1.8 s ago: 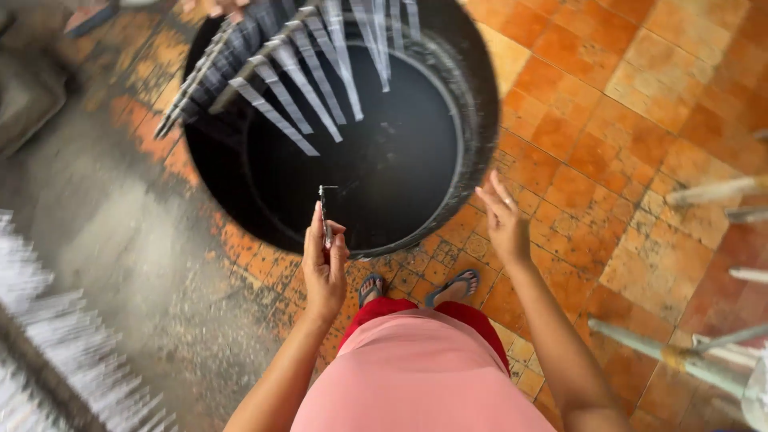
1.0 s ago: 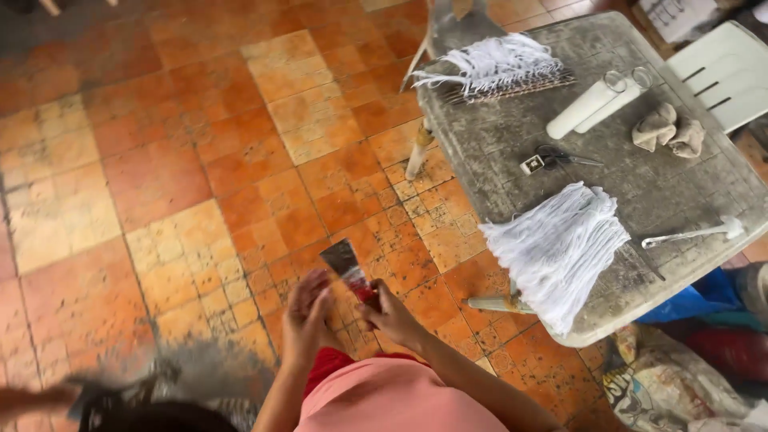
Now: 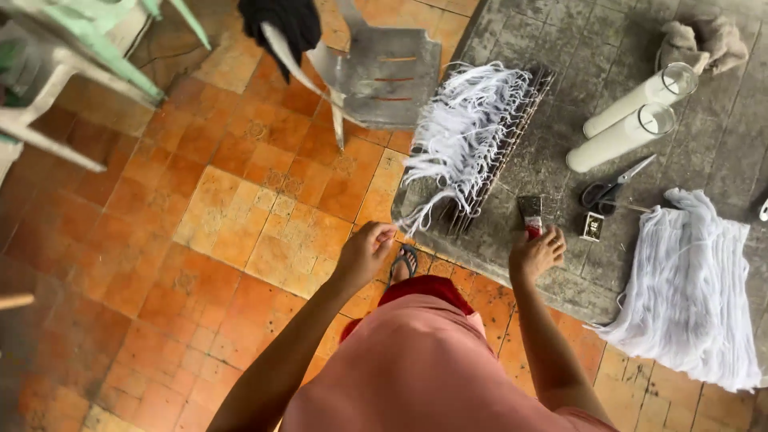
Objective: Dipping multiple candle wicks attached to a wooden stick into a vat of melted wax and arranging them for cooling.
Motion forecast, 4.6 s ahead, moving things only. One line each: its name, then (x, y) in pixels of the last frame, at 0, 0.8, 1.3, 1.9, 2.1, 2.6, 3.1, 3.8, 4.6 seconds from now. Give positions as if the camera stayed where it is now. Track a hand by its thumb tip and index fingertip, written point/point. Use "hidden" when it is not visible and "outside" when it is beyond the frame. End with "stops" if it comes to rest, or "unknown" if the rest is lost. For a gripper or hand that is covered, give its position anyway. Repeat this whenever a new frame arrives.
red-handled metal scraper: (532, 221) (547, 226) stops
bunch of wooden sticks with wicks: hidden hidden hidden hidden (509, 143) (516, 143) (516, 139) (509, 145) (496, 113)
left hand: (392, 240)/(396, 228) (450, 166)/(453, 165) (396, 127)/(398, 131) (554, 59)/(558, 58) (557, 65)/(556, 59) (561, 65)/(561, 57) (565, 61)/(561, 54) (555, 72)/(555, 71) (548, 33)/(543, 31)
right hand: (528, 235)/(547, 230) (461, 187)/(499, 193) (459, 183)/(500, 190) (471, 228)/(469, 236) (475, 233)/(474, 239) (471, 228)/(469, 234) (476, 230)/(471, 233) (476, 222)/(477, 236) (444, 203)/(438, 206)

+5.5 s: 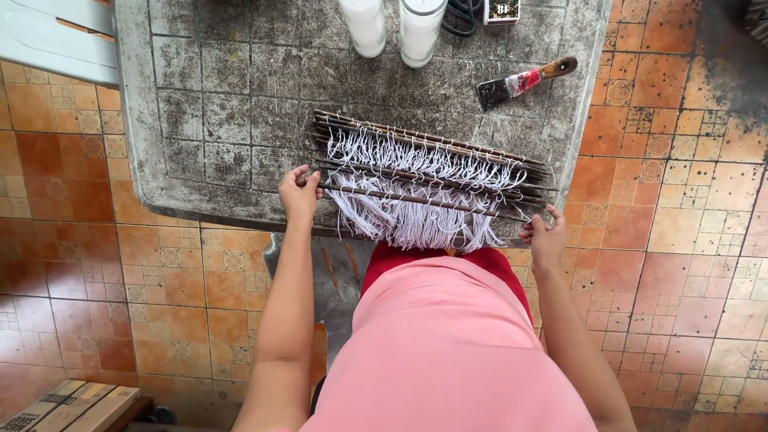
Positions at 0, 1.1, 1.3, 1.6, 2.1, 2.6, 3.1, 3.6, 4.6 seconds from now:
bunch of wooden sticks with wicks: (422, 199) (425, 200) (427, 197) (427, 192) (445, 190) (549, 253) outside outside outside
left hand: (315, 174)/(307, 170) (317, 173)/(309, 165) (319, 170)/(313, 159) (315, 161)/(311, 160) (308, 145)/(315, 158) (394, 230)/(378, 227) (616, 382)/(566, 334) outside outside
right hand: (536, 217)/(547, 209) (536, 219)/(549, 213) (537, 214)/(546, 209) (549, 208)/(556, 209) (625, 207)/(597, 205) outside/(745, 257) outside (731, 332)/(723, 341) outside

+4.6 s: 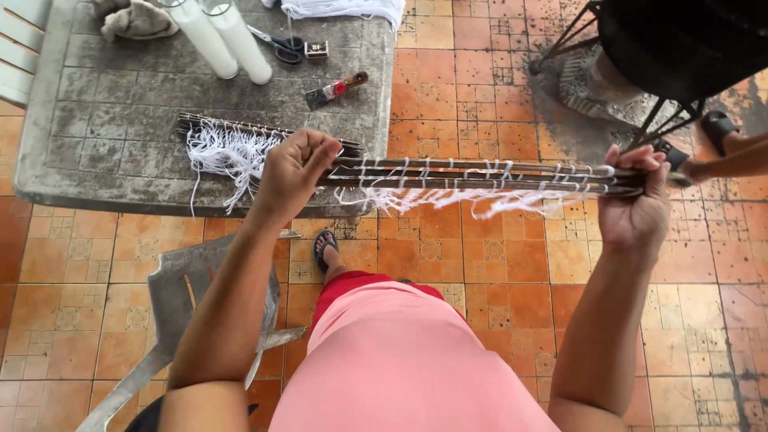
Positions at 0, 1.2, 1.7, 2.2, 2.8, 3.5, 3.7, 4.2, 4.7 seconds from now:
bunch of wooden sticks with wicks: (480, 176) (501, 137) (480, 163) (434, 174) (319, 118) (237, 78) (235, 71) (234, 72) (243, 53)
left hand: (334, 148)/(336, 155) (500, 202)/(500, 187) (287, 187)/(317, 156) (289, 146)/(297, 147) (187, 138)/(181, 163) (119, 100)/(108, 130) (118, 95)/(108, 122) (132, 110)/(119, 129) (89, 97)/(76, 112)
right hand: (669, 167)/(661, 162) (742, 183)/(742, 157) (674, 185)/(673, 168) (615, 169)/(606, 156) (470, 68)/(459, 48) (369, 21)/(361, 15) (373, 14)/(360, 12) (354, 15)/(343, 12) (338, 6)/(332, 12)

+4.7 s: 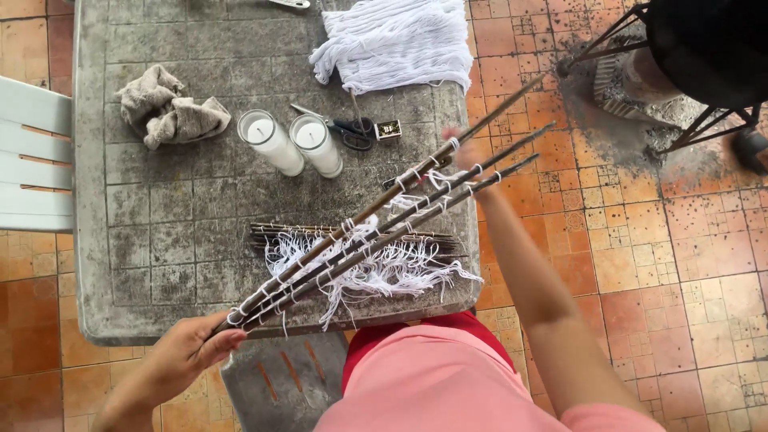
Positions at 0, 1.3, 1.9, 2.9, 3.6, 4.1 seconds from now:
red-handled metal scraper: (414, 178) outside outside outside outside outside
bunch of wooden sticks with wicks: (378, 228) outside outside outside outside outside
left hand: (241, 335)/(228, 353) outside/(755, 9) outside outside outside outside
right hand: (455, 135)/(442, 136) outside outside outside outside outside

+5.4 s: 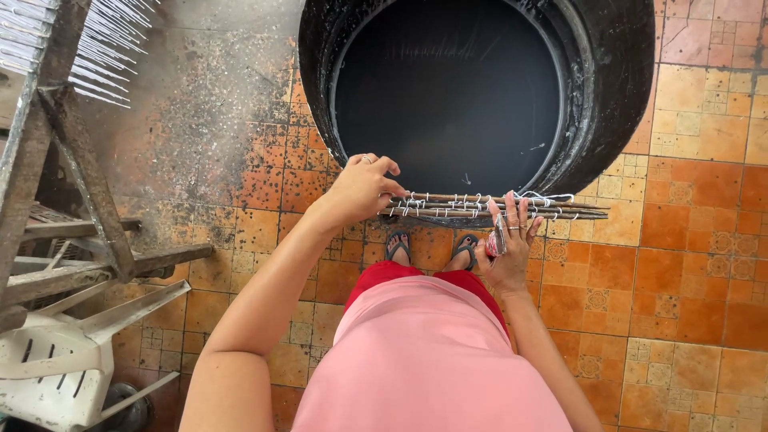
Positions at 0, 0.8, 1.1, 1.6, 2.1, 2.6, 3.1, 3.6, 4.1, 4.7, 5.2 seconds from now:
red-handled metal scraper: (497, 239) (489, 240) (487, 243) (491, 245) (485, 242) (520, 231) (577, 243) (582, 243) (587, 234) (589, 231) (584, 237)
bunch of wooden sticks with wicks: (474, 208) (470, 208) (481, 209) (478, 205) (465, 199) (473, 175) (483, 174) (489, 175) stops
single wooden stick with wicks: hidden hidden (474, 185) outside outside (455, 120) (478, 51) (465, 85) (477, 75) (490, 50) (474, 88)
left hand: (390, 197)/(399, 196) (429, 195)/(425, 186) (432, 190)/(429, 185) outside (448, 2)/(442, 1) (424, 124)/(422, 121) (441, 59)/(436, 58) (432, 90)/(431, 88) (442, 80)/(439, 79) (448, 56)/(445, 54) (442, 91)/(440, 90)
right hand: (481, 242)/(490, 202) (483, 242)/(492, 202) (481, 240)/(497, 201) (492, 226)/(501, 198) (487, 220)/(492, 193) (507, 204)/(519, 178) (553, 209)/(565, 186) (557, 212)/(568, 189) (564, 203)/(574, 181) (567, 198)/(575, 178) (564, 206)/(573, 186)

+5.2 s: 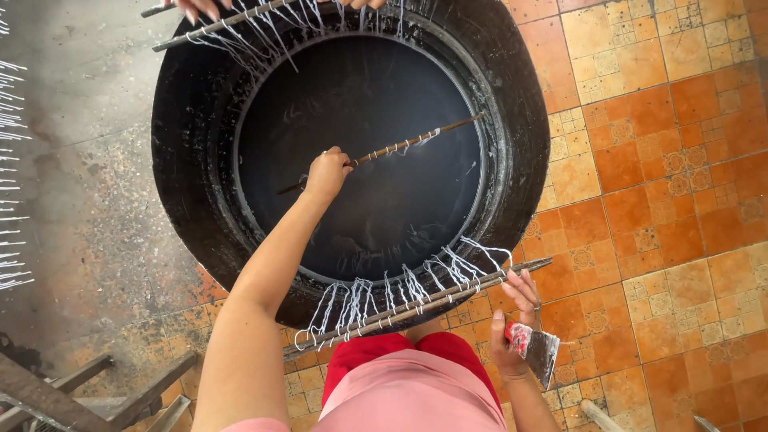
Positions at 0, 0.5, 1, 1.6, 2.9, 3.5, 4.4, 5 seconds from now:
red-handled metal scraper: (532, 348) (538, 340) (541, 335) (542, 331) (534, 114) (525, 123) (517, 165) (489, 186)
bunch of wooden sticks with wicks: (418, 307) (422, 305) (428, 301) (430, 298) (402, 350) stops
single wooden stick with wicks: (382, 154) (381, 152) (377, 148) (375, 153) (315, 182) (306, 202) (307, 218) (307, 233)
left hand: (350, 168)/(348, 167) (349, 166)/(347, 167) (346, 166)/(343, 164) (346, 168)/(343, 167) (282, 200)/(272, 196) (273, 221)/(261, 217) (264, 240)/(255, 233) (271, 250)/(261, 244)
right hand: (503, 310)/(504, 287) (508, 303)/(510, 281) (513, 297)/(513, 275) (514, 294)/(515, 272) (531, 159)/(546, 127) (520, 171)/(544, 143) (515, 212)/(536, 175) (515, 228)/(522, 192)

